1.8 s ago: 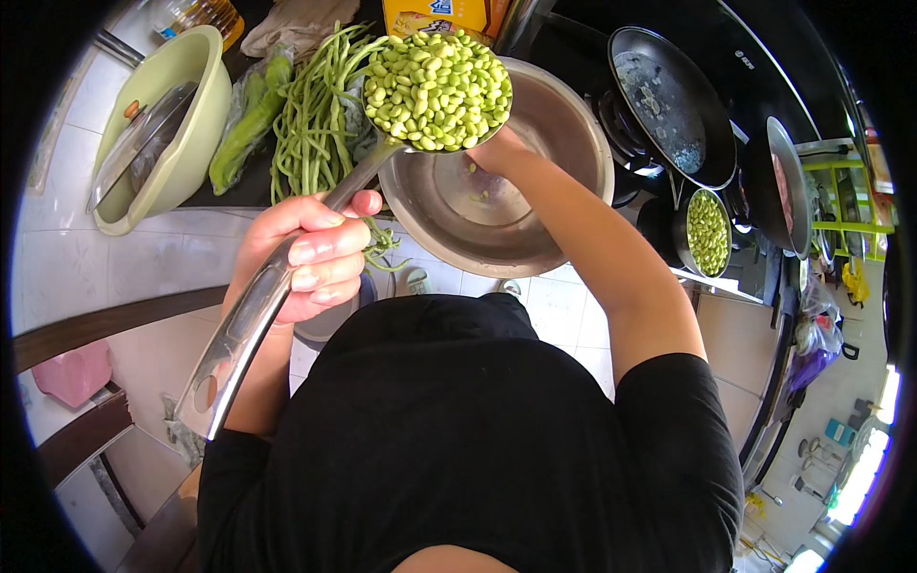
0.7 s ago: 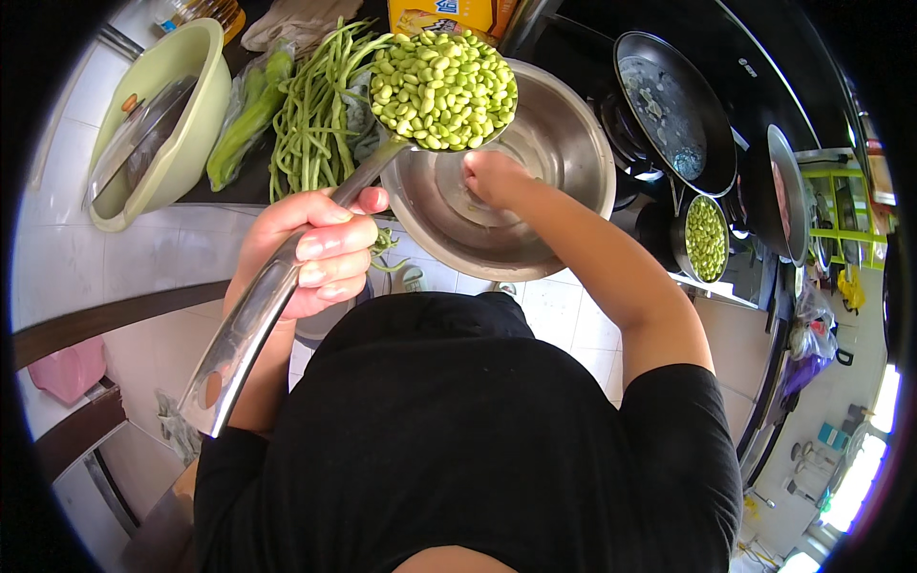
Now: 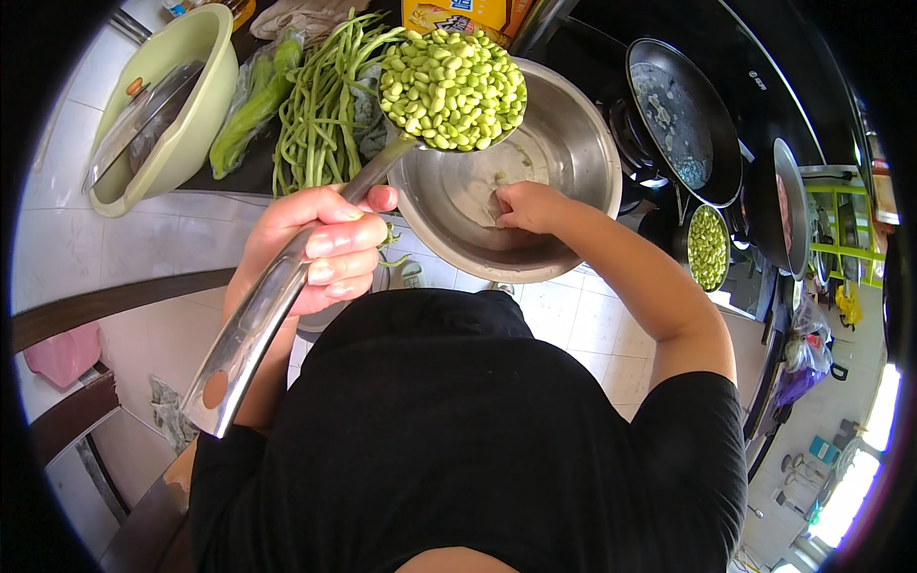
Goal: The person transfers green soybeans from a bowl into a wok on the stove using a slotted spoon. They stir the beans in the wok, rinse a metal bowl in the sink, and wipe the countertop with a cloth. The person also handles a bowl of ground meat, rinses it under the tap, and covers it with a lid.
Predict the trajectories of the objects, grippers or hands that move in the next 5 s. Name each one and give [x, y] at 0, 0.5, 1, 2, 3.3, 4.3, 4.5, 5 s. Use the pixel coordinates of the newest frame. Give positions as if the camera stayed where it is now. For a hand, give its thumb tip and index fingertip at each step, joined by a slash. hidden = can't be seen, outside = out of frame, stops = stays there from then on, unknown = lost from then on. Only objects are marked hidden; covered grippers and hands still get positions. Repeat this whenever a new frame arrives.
right hand: [499, 226]/[508, 215] [514, 162]/[519, 183] [536, 182]/[549, 180] [551, 201]/[548, 199] [457, 129]/[458, 116] [435, 123]/[428, 98] [434, 128]/[425, 102] [431, 144]/[424, 123]

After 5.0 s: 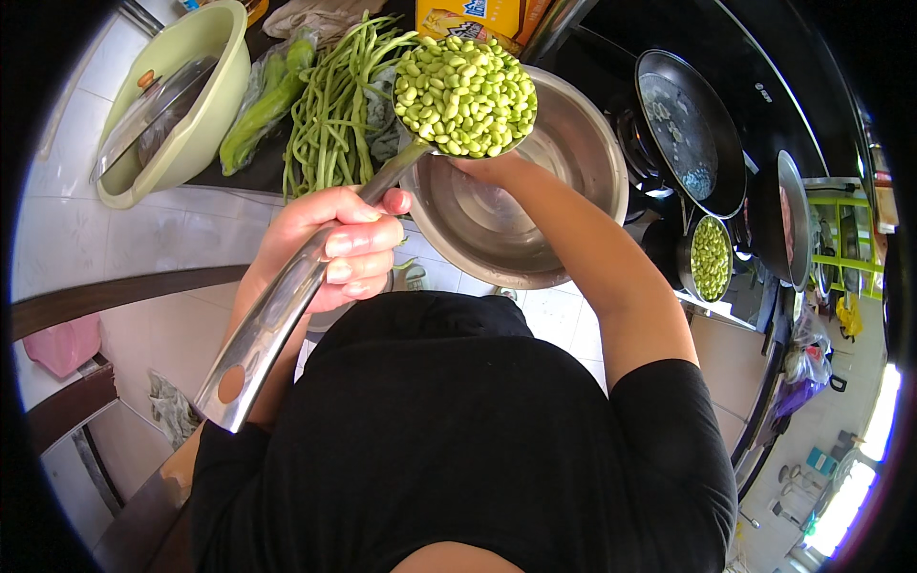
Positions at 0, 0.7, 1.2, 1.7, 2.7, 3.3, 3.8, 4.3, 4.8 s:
steel slotted spoon: [404, 159] [399, 158] [400, 154] [403, 156] [421, 153] [440, 133] [625, 133] [666, 101] [696, 76]
left hand: [367, 210]/[412, 201] [366, 209]/[397, 202] [363, 205]/[411, 195] [371, 207]/[409, 198] [361, 208]/[406, 204] [371, 185]/[414, 183] [578, 137]/[615, 153] [658, 115]/[658, 118] [676, 118]/[674, 114]
right hand: [441, 150]/[434, 130] [494, 116]/[488, 131] [459, 135]/[459, 115] [512, 119]/[500, 135] [552, 165]/[551, 178] [693, 124]/[677, 121] [752, 194]/[745, 180] [754, 255]/[747, 242] [740, 265]/[738, 261]

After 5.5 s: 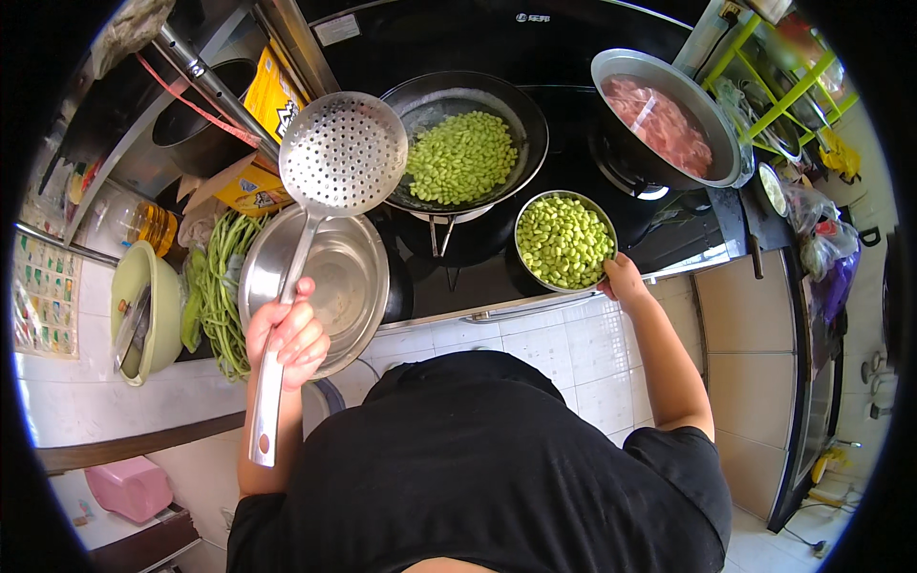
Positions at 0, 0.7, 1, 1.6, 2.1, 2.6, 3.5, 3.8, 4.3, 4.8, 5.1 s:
steel slotted spoon: [311, 226] [255, 276] [223, 321] [214, 348] [217, 347] [220, 336] [252, 304] [286, 282] [278, 279] [298, 230] [417, 216]
small steel bowl: [565, 242] [556, 123] [512, 110] [508, 99] [477, 92] [443, 86] [615, 178] [582, 246] [570, 239] stops
left hand: [285, 306]/[304, 284] [255, 355]/[265, 336] [243, 392]/[247, 372] [239, 413]/[240, 393] [240, 410]/[242, 392] [236, 400]/[242, 381] [245, 371]/[255, 357] [258, 346]/[275, 336] [269, 341]/[286, 324] [310, 279]/[328, 248] [232, 327]/[233, 323]
right hand: [607, 261]/[599, 261] [634, 137]/[635, 156] [575, 93]/[583, 111] [547, 66]/[556, 69] [504, 48]/[496, 34] [470, 60]/[436, 37] [667, 214]/[662, 220] [618, 276]/[614, 277] [604, 276]/[594, 282] [366, 343]/[361, 328] [438, 350]/[446, 347]

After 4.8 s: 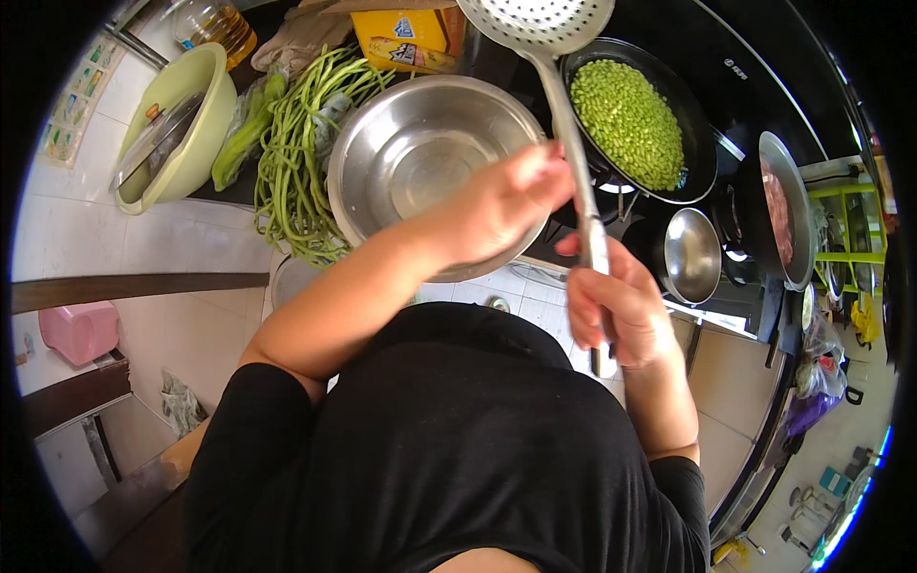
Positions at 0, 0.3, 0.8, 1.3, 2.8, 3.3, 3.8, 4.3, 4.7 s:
steel slotted spoon: [559, 107] [632, 170] [647, 218] [686, 322] [650, 528] [658, 548] [696, 542] [728, 516] [756, 495]
large steel basin: [437, 172] [437, 172] [431, 180] [442, 178] [700, 431] [745, 465] [756, 468] [757, 471] [763, 478]
left hand: [550, 170]/[559, 146] [312, 173]/[311, 169] [355, 214]/[357, 198] [363, 184]/[364, 177] [709, 384]/[716, 383] [768, 436]/[770, 437] [771, 454]/[774, 452] [761, 463]/[764, 460] [757, 472]/[759, 472]
right hand: [589, 279]/[567, 255] [590, 308]/[597, 308] [560, 336]/[566, 343] [583, 404]/[587, 411] [613, 520]/[608, 522] [645, 529]/[641, 529] [683, 532]/[680, 532] [704, 525]/[701, 528] [730, 509]/[730, 511]

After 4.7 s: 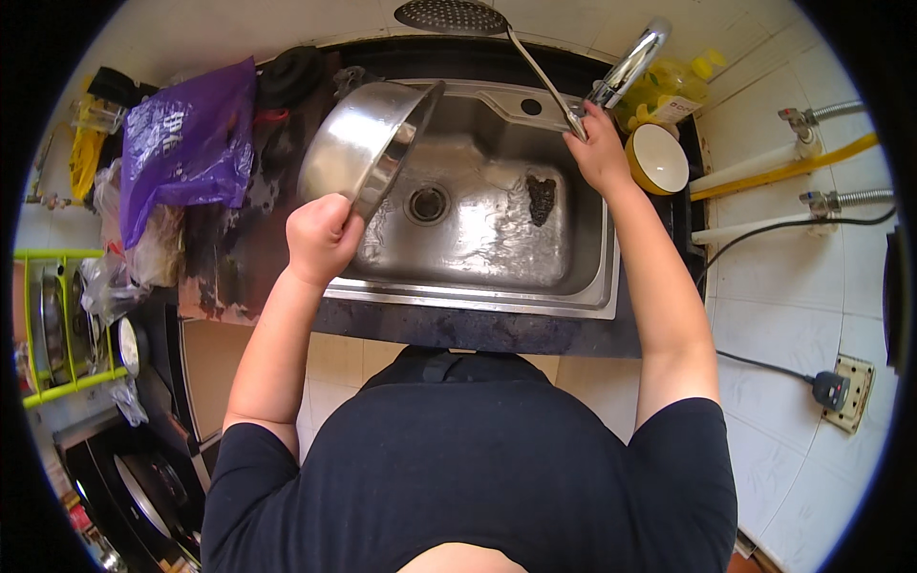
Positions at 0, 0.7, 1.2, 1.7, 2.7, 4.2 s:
steel slotted spoon: [513, 40] [532, 162] [536, 204] [513, 250] [599, 265] [597, 262]
large steel basin: [370, 152] [461, 204] [447, 203] [447, 203] [460, 199] [457, 208]
left hand: [351, 213]/[338, 223] [396, 212]/[391, 210] [508, 198]/[518, 203] [486, 224]/[497, 190] [418, 226]/[416, 238] [414, 198]/[413, 196]
right hand: [571, 136]/[581, 128] [570, 245]/[579, 252] [553, 291]/[556, 298] [550, 314]/[539, 309] [595, 354]/[594, 337] [585, 338]/[584, 330]

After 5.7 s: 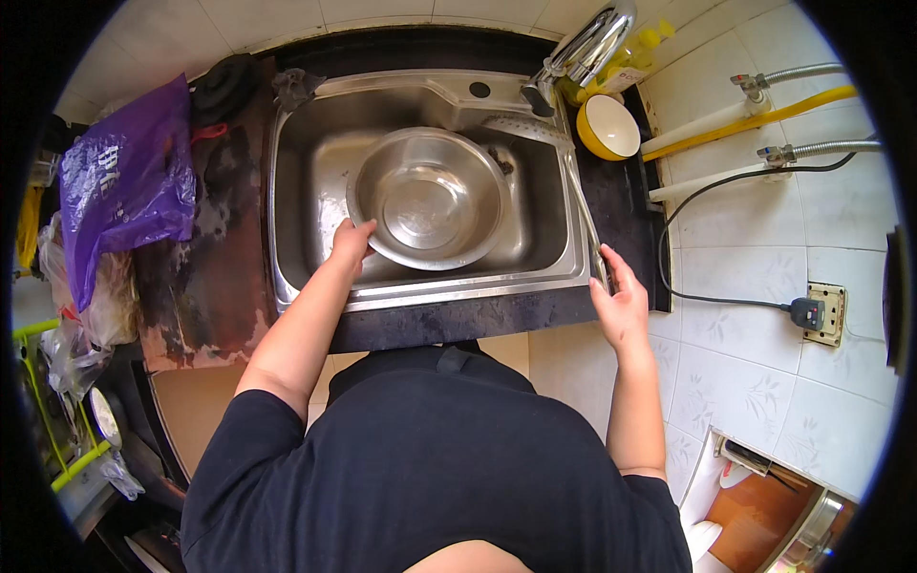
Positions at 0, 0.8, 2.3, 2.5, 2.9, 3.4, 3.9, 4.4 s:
steel slotted spoon: [566, 160] [498, 169] outside outside outside outside outside outside
left hand: [374, 219]/[371, 220] [380, 250]/[370, 232] outside outside outside outside outside outside
right hand: [595, 279]/[607, 246] [570, 281]/[561, 244] outside outside outside outside outside outside

